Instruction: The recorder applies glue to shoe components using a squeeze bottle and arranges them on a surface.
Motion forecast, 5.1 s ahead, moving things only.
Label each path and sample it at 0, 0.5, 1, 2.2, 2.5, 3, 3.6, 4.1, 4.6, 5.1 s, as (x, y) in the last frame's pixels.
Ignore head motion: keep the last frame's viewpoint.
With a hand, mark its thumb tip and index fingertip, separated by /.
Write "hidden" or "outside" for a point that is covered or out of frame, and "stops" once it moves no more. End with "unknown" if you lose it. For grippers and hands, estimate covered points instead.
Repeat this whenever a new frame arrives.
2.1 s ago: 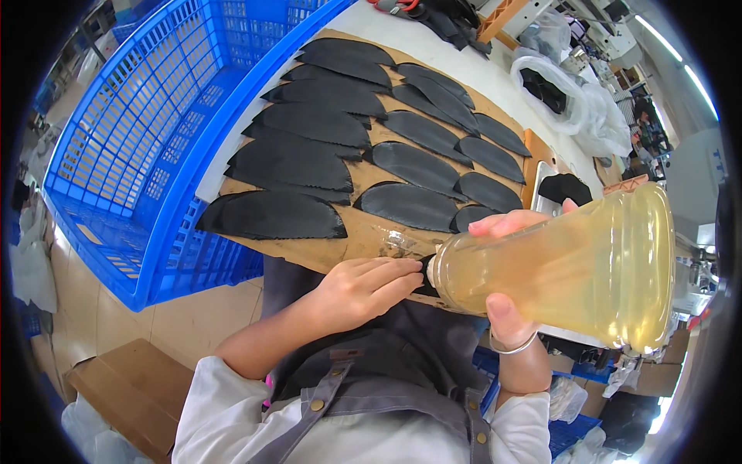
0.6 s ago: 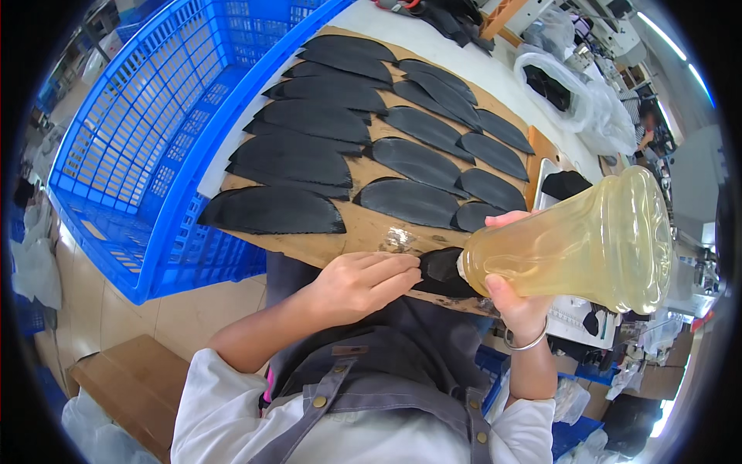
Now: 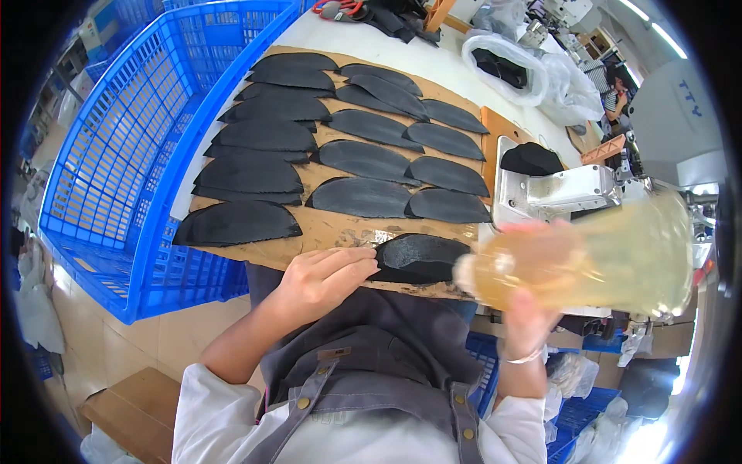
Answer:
clear glue bottle: (580, 261) (582, 263) (558, 286) (548, 280) (552, 287) (563, 292) (506, 196) (523, 198) (591, 275) (572, 261)
black curved shoe piece: (423, 253) (423, 253) (440, 259) (352, 58) (395, 124) (379, 118) stops
left hand: (362, 275)/(370, 264) (366, 274)/(371, 264) (449, 287)/(465, 239) (374, 77)/(359, 79) (393, 124)/(388, 119) (402, 129)/(382, 117) (366, 278)/(373, 264) (365, 276)/(374, 264) (366, 272)/(371, 267) (363, 272)/(367, 264)
right hand: (509, 288)/(542, 222) (519, 279)/(555, 248) (573, 304)/(555, 265) (565, 304)/(528, 259) (574, 313)/(534, 268) (576, 316)/(543, 269) (403, 276)/(440, 198) (419, 259)/(449, 216) (516, 286)/(551, 237) (495, 284)/(527, 245)

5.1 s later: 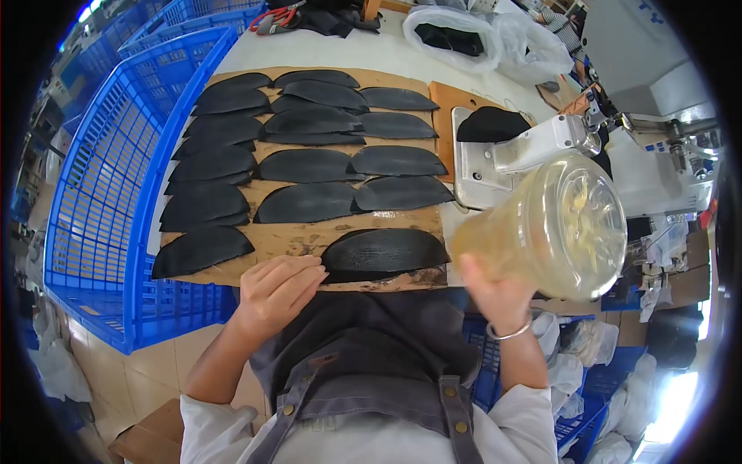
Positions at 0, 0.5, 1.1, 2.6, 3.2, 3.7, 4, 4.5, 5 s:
clear glue bottle: (545, 230) (551, 258) (544, 263) (523, 258) (444, 185) (472, 182) (570, 232) (515, 248) (561, 253)
black curved shoe piece: (385, 251) (385, 251) (400, 241) (318, 154) (299, 157) stops
left hand: (317, 279)/(316, 271) (410, 281)/(419, 224) (403, 268)/(410, 223) (314, 158)/(287, 147) (322, 284)/(316, 271) (325, 282)/(320, 272) (323, 281)/(317, 272) (322, 279)/(317, 274) (410, 284)/(407, 231)
right hand: (460, 269)/(488, 220) (556, 277)/(532, 239) (554, 287)/(516, 245) (546, 289)/(494, 243) (347, 287)/(367, 200) (386, 263)/(394, 211) (487, 262)/(524, 213) (429, 277)/(457, 217) (569, 272)/(541, 231)

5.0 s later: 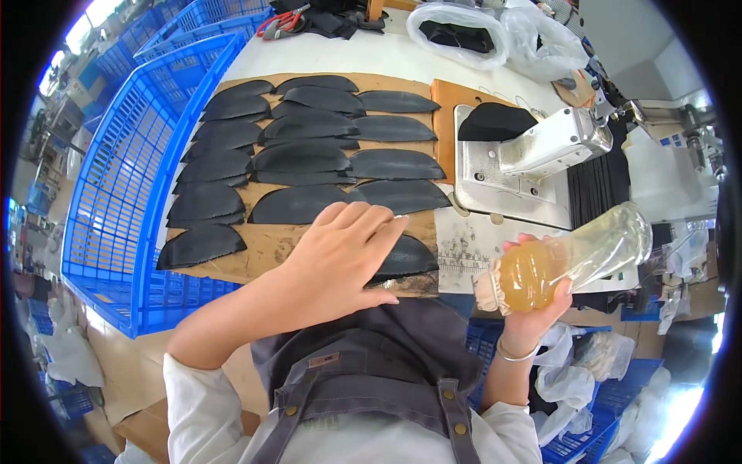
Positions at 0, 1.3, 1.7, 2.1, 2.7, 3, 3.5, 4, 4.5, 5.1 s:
clear glue bottle: (566, 261) (508, 258) (519, 268) (513, 241) (393, 183) (501, 204) (381, 247) (579, 262) (553, 257) (532, 261)
black curved shoe piece: (403, 254) (231, 152) (319, 194) (304, 195) stops
black curved shoe piece: hidden (368, 256) (368, 256) (368, 256) (368, 256) (368, 256) (368, 256) (368, 256) (396, 255) (392, 246)
left hand: (396, 287)/(392, 233) (242, 176)/(231, 181) (305, 212)/(295, 208) (303, 278)/(303, 264) (301, 284)/(305, 272) (301, 279)/(308, 270) (298, 284)/(304, 272) (346, 286)/(342, 255) (379, 285)/(385, 232) (381, 269)/(383, 233)
right hand: (573, 283)/(546, 236) (523, 295)/(467, 241) (536, 303)/(486, 247) (459, 290)/(480, 199) (320, 275)/(325, 229) (417, 267)/(441, 217) (370, 284)/(405, 212) (542, 276)/(562, 232) (548, 287)/(524, 233) (522, 304)/(496, 244)

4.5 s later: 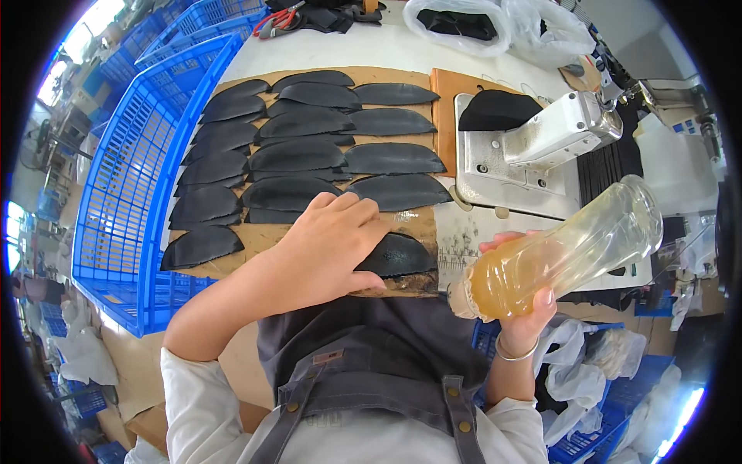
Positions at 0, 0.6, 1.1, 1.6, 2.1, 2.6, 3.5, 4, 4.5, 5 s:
clear glue bottle: (559, 255) (536, 260) (510, 249) (531, 251) (546, 258) (561, 258) (442, 177) (449, 238) (592, 256) (558, 260)
black curved shoe piece: (394, 253) (390, 243) (355, 201) (387, 131) (406, 92) (388, 84) stops
black curved shoe piece: hidden hidden (356, 258) (356, 258) (356, 258) (356, 258) (356, 258) (356, 258) (356, 258) (393, 252)
left hand: (375, 284)/(381, 230) (377, 267)/(379, 231) (331, 210)/(319, 211) (374, 54)/(368, 53) (393, 93)/(385, 89) (324, 211)/(301, 209) (305, 277)/(300, 269) (305, 276)/(298, 270) (315, 279)/(306, 251) (375, 281)/(381, 230)
right hand: (553, 288)/(528, 228) (522, 308)/(498, 241) (510, 300)/(460, 239) (532, 306)/(480, 244) (555, 302)/(507, 248) (543, 301)/(526, 232) (345, 272)/(352, 242) (336, 293)/(355, 218) (528, 272)/(573, 230) (547, 290)/(532, 235)

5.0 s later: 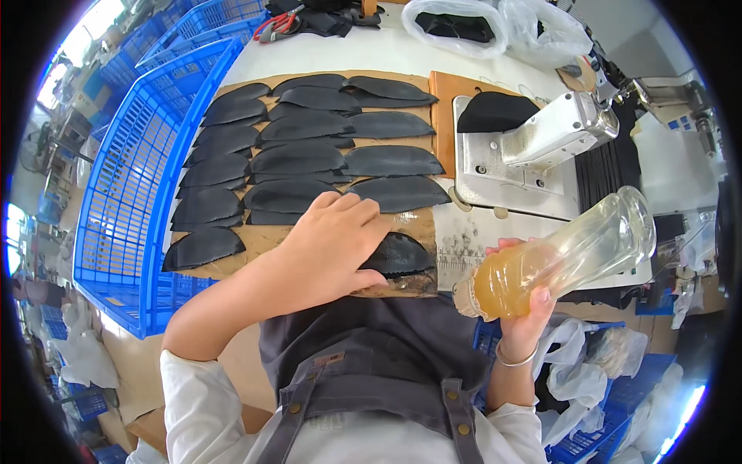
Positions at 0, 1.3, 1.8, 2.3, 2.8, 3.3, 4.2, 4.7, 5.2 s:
clear glue bottle: (556, 258) (513, 242) (527, 254) (502, 229) (396, 180) (551, 266) (564, 254) (549, 257) (513, 256)
black curved shoe piece: (394, 253) (408, 122) (388, 120) stops
black curved shoe piece: hidden (355, 256) (355, 256) (355, 256) (355, 256) (355, 256) (355, 256) (391, 255) (380, 244)
left hand: (377, 281)/(382, 230) (392, 119)/(388, 118) (387, 120)/(370, 109) (302, 279)/(302, 267) (303, 282)/(299, 270) (305, 278)/(305, 270) (372, 293)/(375, 233) (372, 284)/(381, 235) (366, 262)/(360, 246)
right hand: (546, 287)/(531, 234) (517, 292)/(458, 239) (537, 299)/(479, 245) (408, 296)/(443, 193) (315, 274)/(321, 221) (438, 284)/(497, 211) (561, 278)/(545, 230) (542, 288)/(522, 234) (517, 304)/(468, 243)

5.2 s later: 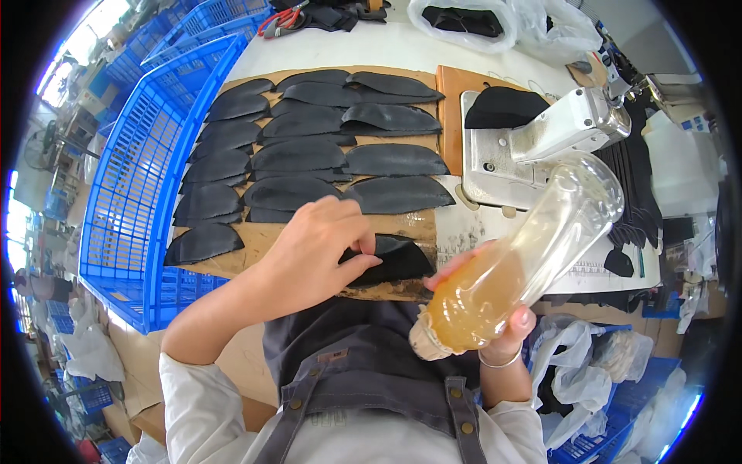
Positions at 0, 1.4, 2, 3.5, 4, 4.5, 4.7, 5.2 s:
clear glue bottle: (519, 260) (557, 275) (392, 199) (595, 266) (565, 262) (517, 258) (510, 251) (546, 268)
black curved shoe piece: (383, 244) (388, 141) stops
black curved shoe piece: hidden (358, 258) (358, 258) (358, 258) (396, 256) (388, 245) (353, 199) (426, 192)
left hand: (368, 263)/(363, 246) (359, 164)/(339, 160) (303, 283)/(294, 275) (330, 290)/(316, 248) (382, 286)/(385, 236) (372, 262)/(369, 241) (332, 226)/(318, 226) (411, 204)/(402, 200)
right hand: (522, 310)/(474, 245) (558, 320)/(515, 256) (307, 291)/(310, 224) (539, 278)/(576, 232) (543, 296)/(545, 238) (533, 301)/(472, 244) (516, 299)/(456, 245) (560, 316)/(508, 254)

